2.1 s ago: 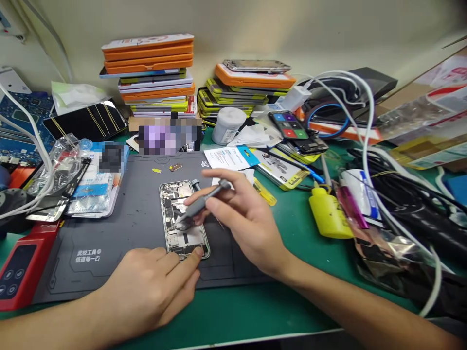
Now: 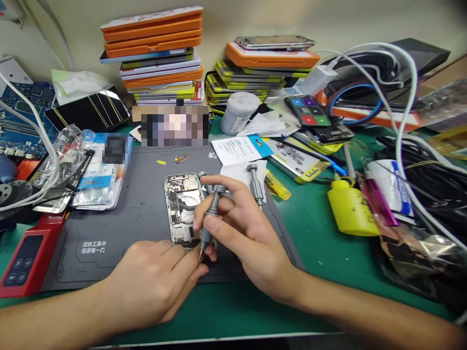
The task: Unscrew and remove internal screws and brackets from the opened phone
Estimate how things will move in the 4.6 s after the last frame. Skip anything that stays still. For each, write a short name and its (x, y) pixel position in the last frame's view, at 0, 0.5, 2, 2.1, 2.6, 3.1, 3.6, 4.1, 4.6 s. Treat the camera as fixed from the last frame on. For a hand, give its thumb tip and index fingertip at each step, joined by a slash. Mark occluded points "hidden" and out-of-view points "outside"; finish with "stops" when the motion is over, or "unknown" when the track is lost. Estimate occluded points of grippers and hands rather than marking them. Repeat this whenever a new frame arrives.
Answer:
gray precision screwdriver: (210, 220) (209, 220) (208, 219) (208, 220) (207, 219) (207, 221) (207, 220) (207, 220) (228, 198)
left hand: (201, 269)/(195, 271) (203, 270)/(196, 273) (206, 270)/(196, 273) (206, 270)/(196, 273) (206, 270)/(197, 270) (206, 270)/(196, 271) (208, 270)/(196, 272) (207, 272)/(197, 269) (204, 271)/(209, 248)
right hand: (206, 215)/(202, 184) (206, 214)/(202, 183) (203, 213)/(199, 184) (204, 212)/(200, 183) (202, 213)/(198, 184) (201, 214)/(195, 184) (202, 213)/(195, 185) (201, 211)/(195, 183) (224, 199)/(233, 161)

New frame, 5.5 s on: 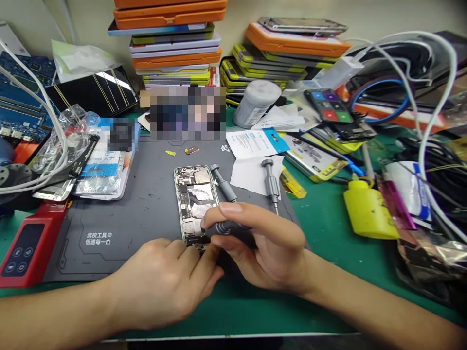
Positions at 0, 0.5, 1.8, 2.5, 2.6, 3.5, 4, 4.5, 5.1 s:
gray precision screwdriver: (223, 229) (214, 233) (214, 227) (247, 215) (245, 218) (240, 224) (240, 221) (236, 224) (241, 219)
left hand: (219, 272)/(203, 276) (217, 273)/(204, 274) (215, 263)/(200, 264) (220, 265)/(213, 249) (221, 266)/(211, 251) (226, 273)/(206, 259) (225, 273)/(204, 262) (225, 272)/(204, 263) (224, 272)/(208, 256)
right hand: (219, 236)/(224, 205) (220, 248)/(203, 214) (216, 238)/(199, 210) (249, 223)/(253, 160) (249, 225)/(250, 164) (245, 232)/(245, 182) (244, 235)/(250, 182) (242, 235)/(241, 183) (248, 224)/(253, 170)

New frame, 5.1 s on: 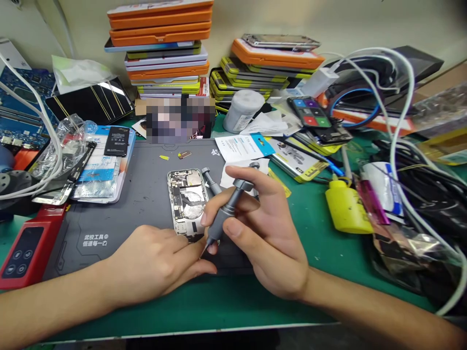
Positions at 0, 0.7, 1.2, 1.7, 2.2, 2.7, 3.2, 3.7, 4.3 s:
gray precision screwdriver: (223, 216) (234, 222) (215, 229) (210, 237) (202, 238) (206, 240) (200, 245) (209, 221) (243, 190)
left hand: (212, 267)/(200, 254) (211, 286)/(211, 262) (218, 294)/(209, 264) (214, 291)/(206, 268) (221, 302)/(190, 284) (212, 284)/(184, 284) (209, 283)/(190, 282) (196, 252)/(191, 265) (200, 250)/(211, 245)
right hand: (229, 220)/(232, 173) (235, 239)/(255, 202) (221, 244)/(217, 213) (225, 250)/(196, 225) (225, 244)/(199, 227) (234, 243)/(198, 237) (219, 247)/(189, 235) (209, 231)/(190, 202) (250, 190)/(259, 142)

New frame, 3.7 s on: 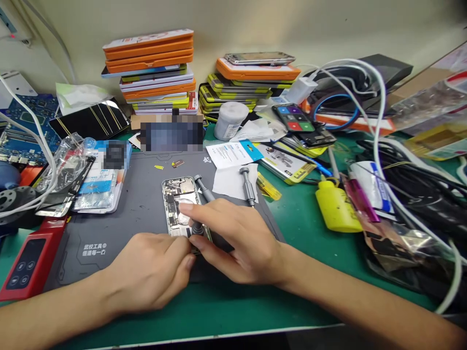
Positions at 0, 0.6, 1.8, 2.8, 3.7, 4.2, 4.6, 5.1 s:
gray precision screwdriver: (196, 227) (224, 199) (204, 209) stops
left hand: (190, 258)/(186, 272) (192, 256)/(203, 251) (200, 258)/(198, 255) (199, 255)/(195, 255) (201, 259)/(197, 253) (200, 256)/(195, 256) (199, 256)/(193, 256) (200, 257)/(192, 259)
right hand: (199, 237)/(177, 211) (231, 199)/(233, 158) (206, 207)/(202, 174) (207, 207)/(203, 176) (204, 206)/(201, 176) (204, 206)/(200, 177) stops

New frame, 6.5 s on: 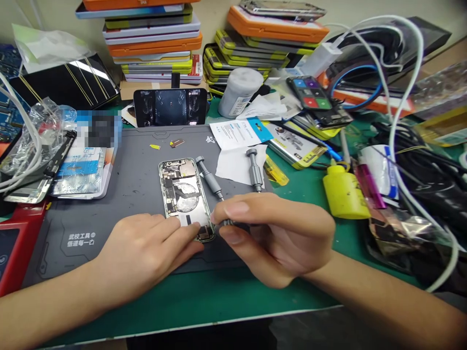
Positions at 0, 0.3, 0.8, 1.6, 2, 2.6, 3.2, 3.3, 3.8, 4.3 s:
gray precision screwdriver: (225, 221) (223, 223) (219, 226) (228, 218) (230, 210) (223, 213) (221, 214) (221, 214) (219, 212) (237, 206)
left hand: (201, 246)/(193, 233) (201, 243)/(194, 232) (198, 242)/(193, 232) (200, 243)/(196, 230) (196, 241)/(197, 227) (196, 240)/(197, 230) (196, 241)/(197, 231) (196, 241)/(197, 231) (197, 242)/(195, 231) (199, 244)/(200, 224)
right hand: (216, 230)/(208, 220) (220, 228)/(206, 214) (225, 228)/(203, 226) (224, 224)/(212, 209) (229, 221)/(231, 188) (227, 220)/(234, 190) (225, 223)/(224, 192) (224, 223)/(225, 189) (224, 221)/(225, 190) (227, 220)/(250, 181)

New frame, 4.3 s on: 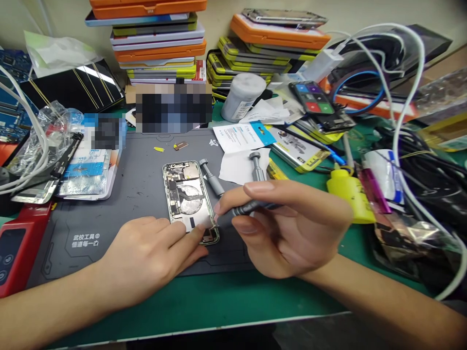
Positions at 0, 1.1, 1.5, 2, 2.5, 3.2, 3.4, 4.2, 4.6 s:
gray precision screwdriver: (244, 208) (224, 230) (232, 223) (241, 228) (235, 231) (229, 234) (229, 233) (226, 237) (225, 239)
left hand: (204, 247)/(204, 227) (204, 246)/(196, 239) (203, 248)/(199, 237) (203, 248)/(197, 241) (203, 246)/(198, 238) (203, 245)/(198, 239) (203, 244)/(197, 240) (194, 240)/(188, 252) (193, 244)/(184, 261)
right hand: (234, 222)/(260, 183) (228, 230)/(203, 232) (234, 261)/(201, 238) (241, 253)/(208, 242) (243, 251)/(206, 243) (236, 249)/(202, 244) (239, 247)/(201, 243) (221, 242)/(198, 235) (223, 255)/(194, 247)

